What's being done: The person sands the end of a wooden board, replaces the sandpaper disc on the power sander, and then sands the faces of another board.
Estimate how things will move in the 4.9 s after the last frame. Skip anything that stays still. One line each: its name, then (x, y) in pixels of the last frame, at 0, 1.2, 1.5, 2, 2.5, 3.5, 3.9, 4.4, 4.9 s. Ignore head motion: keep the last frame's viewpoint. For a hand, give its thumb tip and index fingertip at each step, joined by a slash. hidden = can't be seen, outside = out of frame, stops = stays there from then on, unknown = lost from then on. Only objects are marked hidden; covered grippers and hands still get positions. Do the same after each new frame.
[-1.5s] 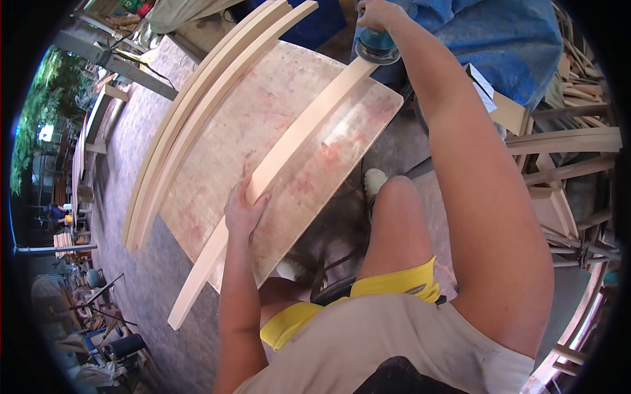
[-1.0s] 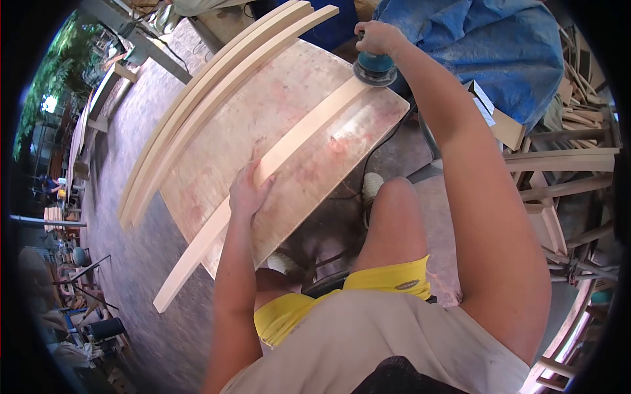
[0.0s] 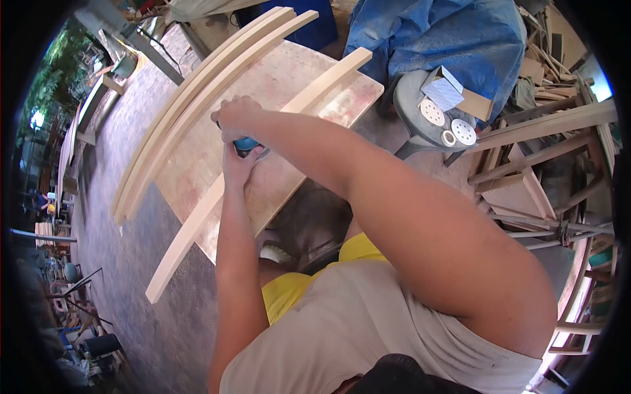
teal and black orbital sander: (246, 143) (350, 51) (361, 43) (355, 46) (311, 82) (244, 145) (295, 96) (351, 49) (366, 40)
curved light wooden board: (260, 138) (263, 137) (267, 133) (263, 136) (253, 143) (260, 135) (268, 130) stops
left hand: (262, 150)/(235, 131) (263, 146)/(248, 137) (262, 147)/(248, 138) (263, 145)/(248, 138) (263, 146)/(248, 134) (254, 152)/(233, 138) (258, 156)/(242, 147) (258, 156)/(241, 143) (260, 156)/(242, 141)
right hand: (231, 138)/(219, 121) (338, 36)/(336, 25) (350, 28)/(348, 18) (344, 32)/(341, 20) (298, 69)/(290, 56) (230, 138)/(218, 122) (279, 84)/(272, 69) (339, 36)/(336, 24) (356, 27)/(354, 16)

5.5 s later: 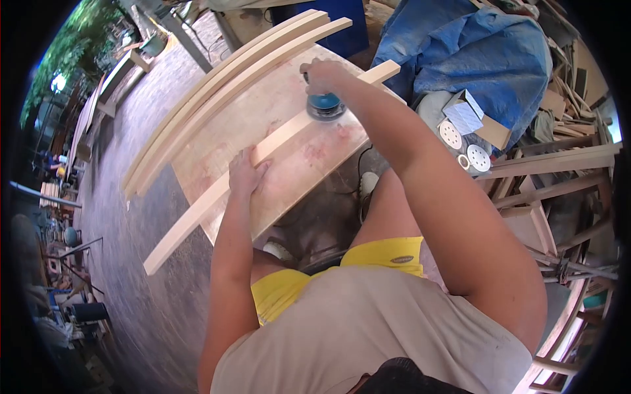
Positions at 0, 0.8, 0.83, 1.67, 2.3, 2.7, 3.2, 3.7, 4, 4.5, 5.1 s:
teal and black orbital sander: (324, 100) (342, 91) (340, 92) (261, 138) (325, 90) (368, 66) (348, 78) (321, 93) (363, 69) (388, 54) (392, 54)
curved light wooden board: (272, 144) (256, 154) (256, 154) (258, 152) (261, 148) (266, 145) (268, 143) (286, 130) (286, 130) (294, 125) (292, 127)
left hand: (269, 163)/(253, 147) (229, 175)/(228, 175) (229, 175)/(227, 176) (261, 165)/(246, 152) (258, 165)/(245, 154) (260, 164)/(247, 154) (262, 165)/(250, 149) (276, 151)/(264, 142) stops
right hand: (311, 90)/(303, 72) (329, 75)/(320, 55) (326, 77)/(317, 56) (244, 123)/(237, 109) (314, 73)/(309, 59) (358, 49)/(355, 34) (335, 64)/(331, 47) (314, 77)/(307, 62) (358, 54)/(352, 38) (381, 38)/(379, 28) (385, 39)/(384, 27)

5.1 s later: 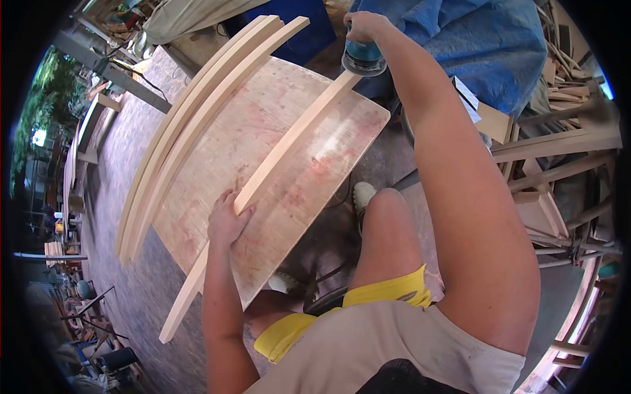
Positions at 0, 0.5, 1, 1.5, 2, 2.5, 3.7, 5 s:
teal and black orbital sander: (363, 53) (339, 78) (280, 144) (233, 204) (198, 257) (203, 253) (298, 130) (205, 249)
curved light wooden board: (262, 173) (246, 192) (230, 212) (218, 230) (213, 241) (213, 242) (226, 219) (220, 229)
left hand: (251, 208)/(238, 193) (251, 207)/(234, 193) (249, 211)/(230, 192) (214, 260)/(198, 250) (204, 277)/(188, 271) stops
right hand: (351, 36)/(347, 22) (323, 62)/(315, 45) (258, 129)/(253, 112) (209, 197)/(197, 176) (173, 252)/(163, 237) (179, 248)/(168, 231) (277, 113)/(275, 91) (179, 243)/(167, 229)

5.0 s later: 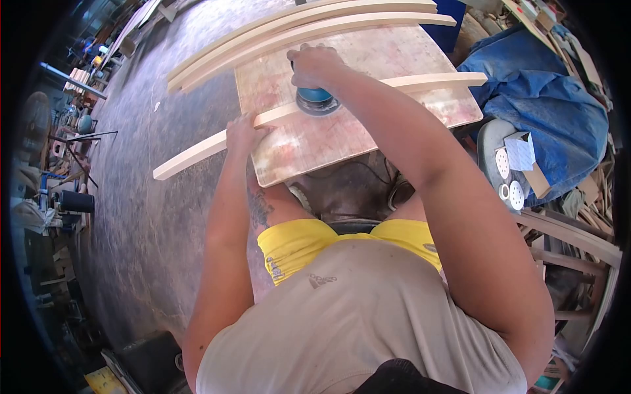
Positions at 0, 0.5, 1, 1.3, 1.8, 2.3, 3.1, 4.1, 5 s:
teal and black orbital sander: (315, 95) (286, 105) (288, 103) (296, 102) (337, 94) (375, 85) (422, 79) (404, 76) (284, 99)
curved light wooden board: (320, 98) (321, 100) (327, 99) (328, 100) (326, 101) (326, 100) (327, 101) (326, 99) (303, 106)
left hand: (273, 129)/(256, 116) (282, 116)/(264, 91) (306, 103)/(282, 88) (315, 106)/(291, 89) (276, 129)/(259, 115) (252, 136)/(234, 131) (252, 137)/(233, 131) (261, 132)/(241, 126) (301, 113)/(277, 86)
right hand: (302, 72)/(293, 57) (273, 87)/(263, 69) (274, 87)/(267, 71) (284, 87)/(275, 69) (327, 71)/(317, 54) (368, 63)/(362, 47) (420, 58)/(420, 45) (399, 56)/(398, 43) (266, 88)/(260, 70)

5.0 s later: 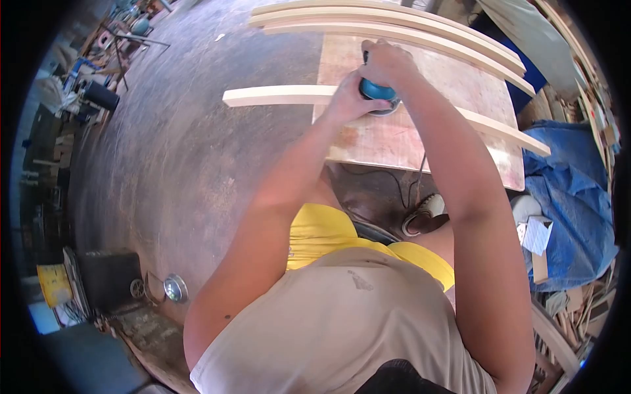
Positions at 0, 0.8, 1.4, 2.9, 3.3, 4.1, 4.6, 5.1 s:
teal and black orbital sander: (378, 87) (359, 78) (416, 88) (286, 75) (248, 78) (228, 81) (235, 80) (283, 77)
left hand: (389, 108)/(374, 71) (373, 89)/(351, 71) (426, 102)/(407, 77) (300, 78)/(285, 66) (262, 79)/(248, 71) (242, 80)/(229, 73) (248, 81)/(236, 73) (295, 84)/(283, 69)
right hand: (367, 67)/(367, 48) (427, 97)/(440, 91) (438, 123)/(450, 100) (444, 121)/(451, 100) stops

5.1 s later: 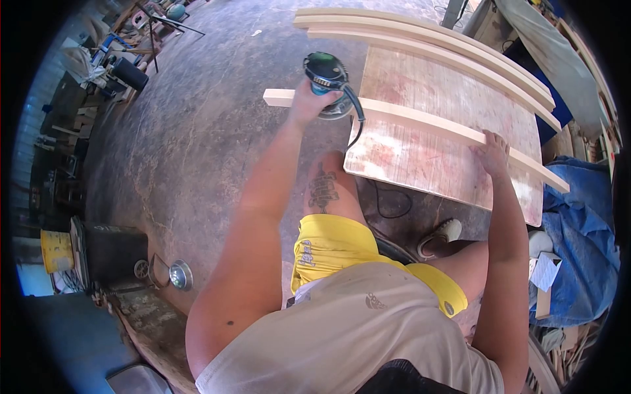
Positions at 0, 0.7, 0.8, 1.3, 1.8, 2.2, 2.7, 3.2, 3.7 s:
teal and black orbital sander: (327, 85) (377, 92) (367, 90) (305, 80) (272, 79) (269, 79) (269, 79) (282, 80) (313, 82)
left hand: (339, 94)/(328, 77) (387, 109)/(377, 88) (378, 106)/(368, 86) (318, 89)/(306, 74) (287, 83)/(276, 74) (283, 81)/(272, 73) (283, 81)/(272, 73) (296, 85)/(288, 75) (324, 94)/(315, 78)

